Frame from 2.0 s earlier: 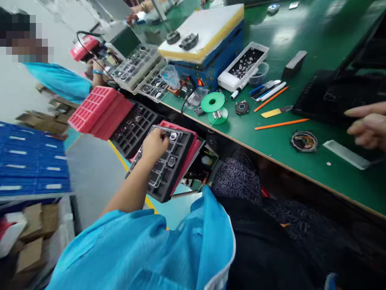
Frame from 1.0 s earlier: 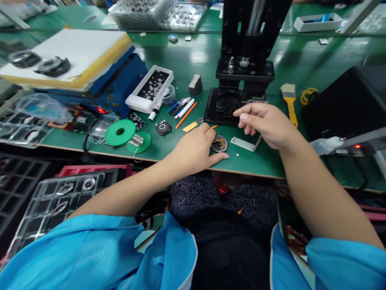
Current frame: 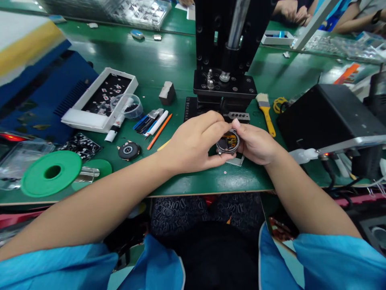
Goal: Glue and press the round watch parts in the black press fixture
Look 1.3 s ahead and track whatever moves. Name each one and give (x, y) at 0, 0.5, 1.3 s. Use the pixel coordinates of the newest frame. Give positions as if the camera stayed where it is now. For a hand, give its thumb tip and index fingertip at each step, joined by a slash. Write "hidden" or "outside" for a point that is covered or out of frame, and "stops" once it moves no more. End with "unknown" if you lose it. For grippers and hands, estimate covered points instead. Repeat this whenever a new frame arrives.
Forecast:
right hand: (231, 117)/(220, 139) (231, 106)/(217, 131) (230, 113)/(220, 132)

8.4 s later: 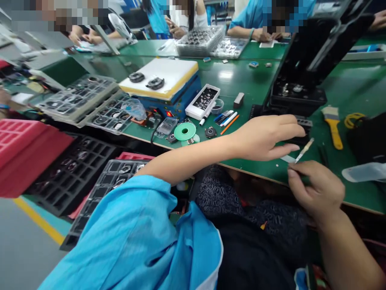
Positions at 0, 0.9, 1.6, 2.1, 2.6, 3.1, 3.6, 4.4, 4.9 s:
round watch with sensor back: (137, 77) hidden (275, 164) (269, 168) (270, 165) stops
translucent glue bottle: (364, 172) (364, 172) (364, 172) (364, 172) (364, 172) (364, 172) (369, 171) (306, 179) (301, 177)
right hand: (292, 175)/(290, 172) (296, 166)/(291, 166) (297, 163)/(291, 166) stops

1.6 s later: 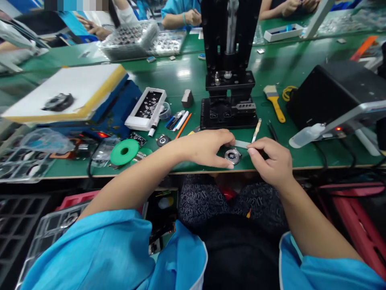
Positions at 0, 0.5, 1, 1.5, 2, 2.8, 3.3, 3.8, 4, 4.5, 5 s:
translucent glue bottle: (306, 136) (306, 136) (306, 136) (306, 136) (307, 135) (263, 160) (259, 159) (264, 160) (265, 160) (259, 156) (257, 153)
left hand: (228, 167)/(232, 149) (229, 167)/(229, 154) (228, 165)/(230, 152) (229, 167)/(228, 153) (230, 166)/(224, 151) (230, 166)/(225, 153) (230, 166)/(225, 152) (229, 166)/(226, 152) (229, 166)/(227, 152) stops

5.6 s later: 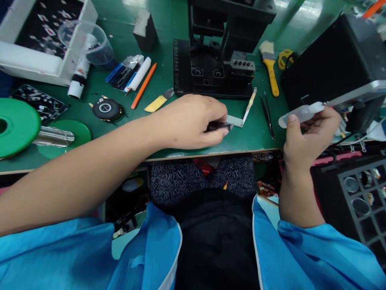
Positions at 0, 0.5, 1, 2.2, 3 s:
round watch with sensor back: (218, 126) (215, 93) (190, 46) (207, 57) (208, 58)
translucent glue bottle: (300, 114) (322, 107) stops
left hand: (222, 130)/(219, 129) (216, 94)/(211, 85) (208, 30)/(172, 35) (204, 52)/(196, 58) (199, 58)/(191, 62)
right hand: (287, 122)/(311, 107) (266, 90)/(260, 82) (225, 69)/(219, 61) (230, 67)/(225, 64) (230, 73)/(223, 58)

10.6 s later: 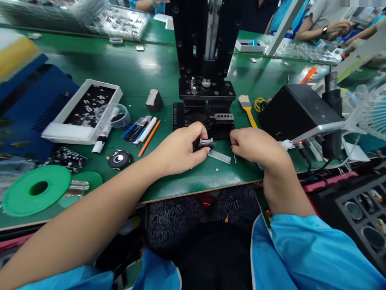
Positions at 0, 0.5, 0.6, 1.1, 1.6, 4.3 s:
round watch with sensor back: (205, 143) (200, 154) (201, 155) (202, 156) (202, 155) (200, 149)
thin pry blade with taped handle: (235, 156) (234, 155) (236, 155) (229, 143) (214, 142) (205, 127)
left hand: (206, 149)/(203, 143) (198, 160)/(198, 154) (198, 160)/(198, 155) (198, 160)/(199, 155) (199, 159)/(202, 155) (182, 129)/(183, 130)
right hand: (238, 146)/(237, 148) (243, 158)/(240, 157) (244, 158)/(239, 156) (226, 144)/(222, 145) (210, 146)/(208, 145) (203, 141)/(199, 142)

